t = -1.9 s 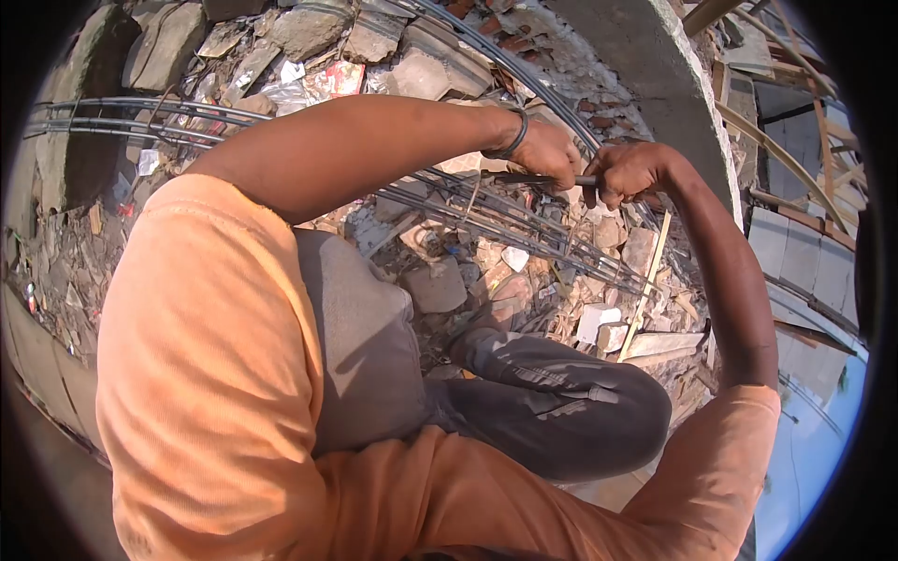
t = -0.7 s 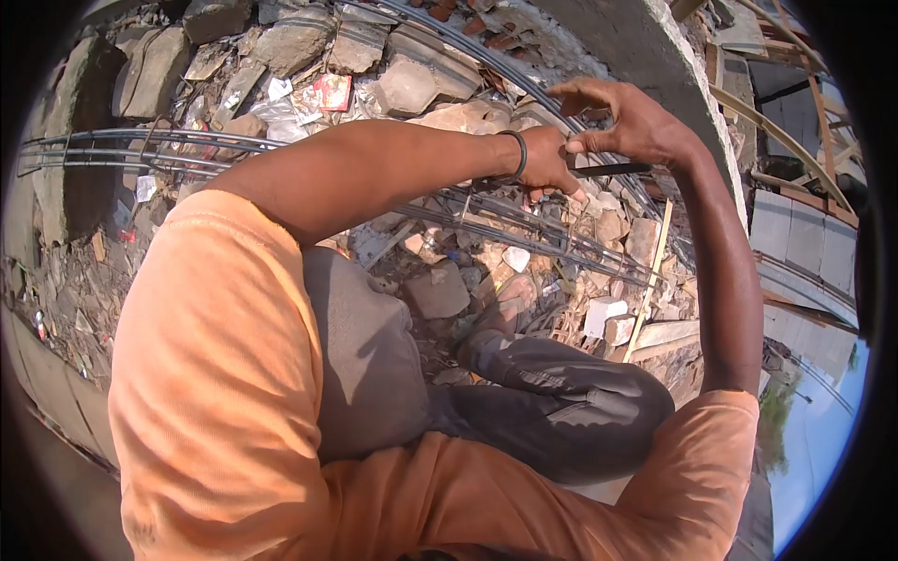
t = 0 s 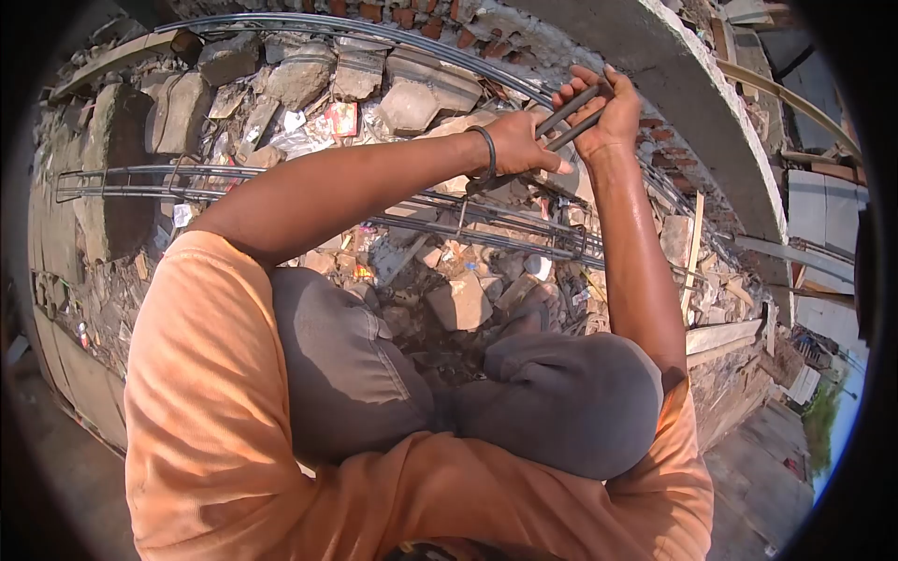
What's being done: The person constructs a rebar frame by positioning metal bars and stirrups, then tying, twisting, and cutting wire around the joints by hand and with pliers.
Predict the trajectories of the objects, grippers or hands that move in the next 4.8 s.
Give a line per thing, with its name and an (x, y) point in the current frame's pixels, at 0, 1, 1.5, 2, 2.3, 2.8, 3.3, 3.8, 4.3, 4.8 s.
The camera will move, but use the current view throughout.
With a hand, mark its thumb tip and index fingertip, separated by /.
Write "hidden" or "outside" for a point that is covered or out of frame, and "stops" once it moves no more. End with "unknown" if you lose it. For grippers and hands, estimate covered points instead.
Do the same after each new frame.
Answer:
long-handled metal pliers: (544, 139) (528, 128) (522, 124) (539, 112) (525, 118) (529, 123) (532, 124) (545, 132) (622, 157) (614, 356)
short piece of thin tie wire: hidden hidden hidden hidden hidden hidden hidden hidden (568, 142) (566, 116)
left hand: (570, 175)/(546, 150) (560, 143)/(549, 136) (547, 128)/(521, 105) (547, 143)/(523, 131) (556, 135)/(545, 146) (542, 145)/(520, 129) (543, 139)/(523, 114) (566, 136)/(557, 145) (572, 133)/(567, 128) (570, 112)/(563, 112)
right hand: (608, 73)/(580, 73) (583, 47)/(563, 51) (544, 58)/(538, 58) (559, 75)/(553, 74) (576, 54)/(551, 51) (561, 58)/(551, 63) (564, 51)/(552, 59) (595, 57)/(580, 54) (703, 138)/(693, 124) (635, 334)/(642, 324)

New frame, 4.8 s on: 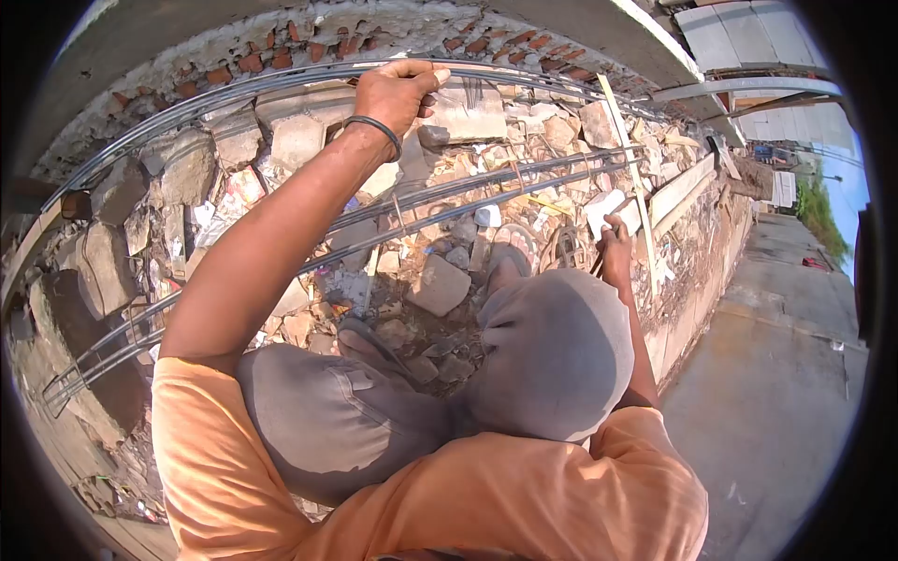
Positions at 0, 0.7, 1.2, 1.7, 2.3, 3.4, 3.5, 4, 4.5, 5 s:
long-handled metal pliers: (598, 258) (564, 263) (543, 267) stops
short piece of thin tie wire: (443, 79) (489, 11) (511, 22) (647, 30) outside (576, 143) (565, 152) (565, 153) (579, 108) (542, 161)
left hand: (445, 73)/(439, 75) (467, 9)/(471, 21) (510, 16)/(505, 32) (646, 12)/(632, 22) outside (518, 195)/(501, 188) (521, 197)/(504, 193) (529, 174)/(510, 170) (574, 119)/(555, 125) (517, 176)/(506, 166)
right hand: (606, 230)/(607, 218) (525, 1)/(497, 8) (525, 29)/(510, 15) (663, 46)/(658, 35) (639, 12)/(623, 16) (583, 142)/(577, 138) (574, 148)/(569, 145) (579, 146)/(574, 147) (595, 115)/(591, 108) (565, 160)/(568, 153)

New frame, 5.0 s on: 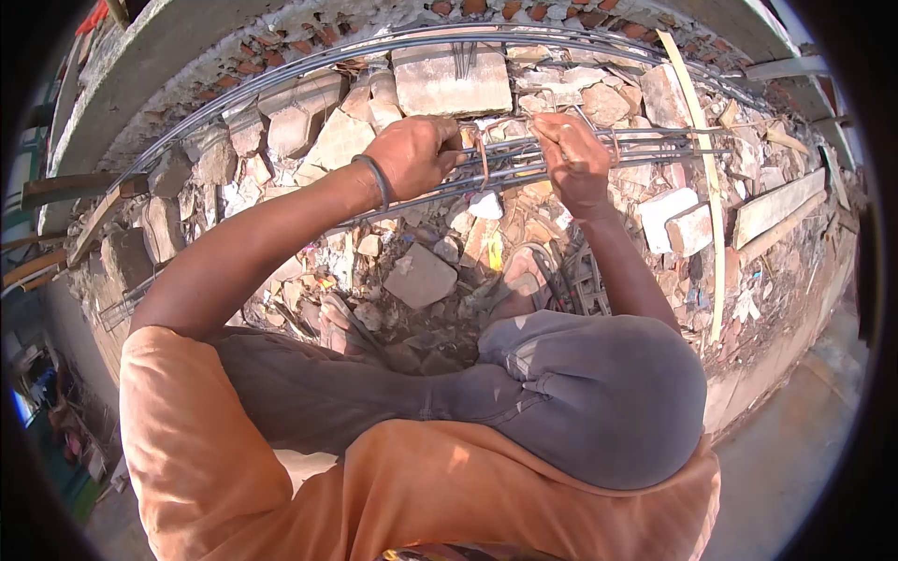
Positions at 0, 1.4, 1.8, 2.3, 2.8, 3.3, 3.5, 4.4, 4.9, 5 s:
short piece of thin tie wire: (500, 137) (490, 156) (491, 154) (493, 162) (482, 162) (477, 167) (477, 167) (479, 171) stops
left hand: (457, 160)/(449, 147) (489, 197)/(490, 185) (494, 192)/(492, 182) (496, 185)/(488, 179) (477, 153)/(470, 162) (475, 161)/(457, 167) (475, 159)/(454, 166) (470, 188)/(468, 160) (463, 192)/(480, 165) (462, 191)/(478, 167)
right hand: (543, 135)/(540, 123) (498, 156)/(497, 152) (498, 156)/(497, 151) (501, 159)/(498, 155) (503, 168)/(496, 165) (498, 168)/(489, 165) (497, 172)/(488, 167) (497, 179)/(489, 171) (472, 201)/(483, 173) (471, 197)/(482, 174)

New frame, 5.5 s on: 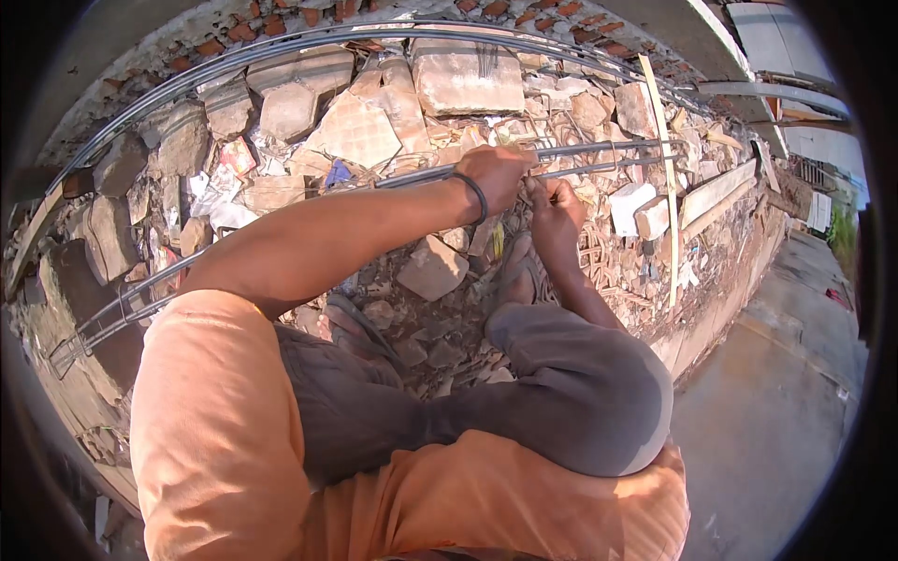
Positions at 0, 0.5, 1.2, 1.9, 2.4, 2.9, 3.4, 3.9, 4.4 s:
long-handled metal pliers: hidden hidden (547, 259) (608, 274) (642, 215) (628, 233) (583, 228) (564, 213) (562, 213)
left hand: (520, 181)/(521, 170) (518, 184)/(515, 182) (518, 179)/(519, 178) (530, 188)/(521, 180) (634, 198)/(620, 210) (670, 177)/(635, 216) (487, 183)/(491, 176) (510, 174)/(516, 174) (515, 179)/(506, 172)
right hand: (531, 182)/(533, 186) (540, 181)/(535, 185) (550, 283)/(555, 272) (622, 274)/(621, 266) (693, 227)/(712, 226) (646, 224)/(664, 153) (597, 256)/(590, 234) (583, 237)/(600, 201) (586, 238)/(593, 213)

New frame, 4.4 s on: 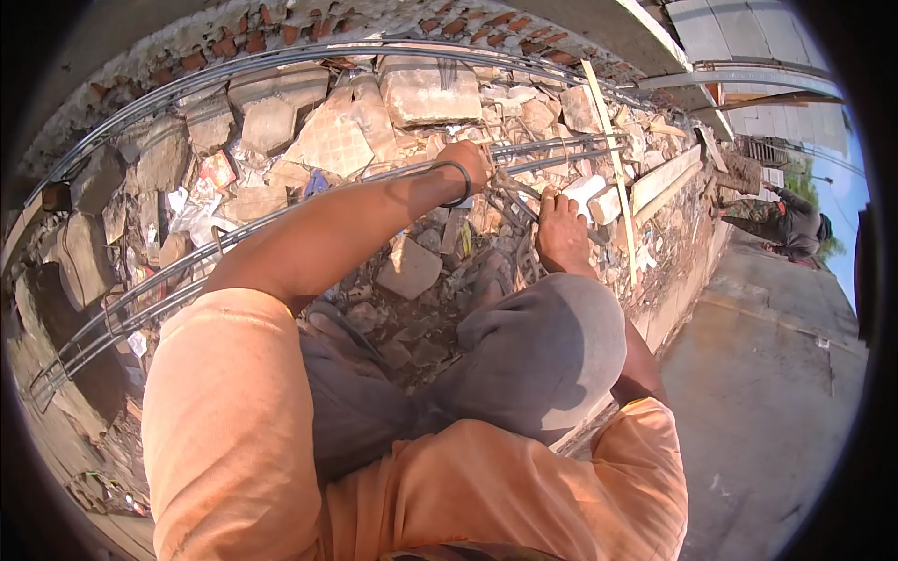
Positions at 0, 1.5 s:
long-handled metal pliers: (525, 201) (552, 164)
left hand: (481, 176)/(471, 171) (523, 150)/(541, 147)
right hand: (548, 221)/(552, 198) (573, 166)/(570, 152)

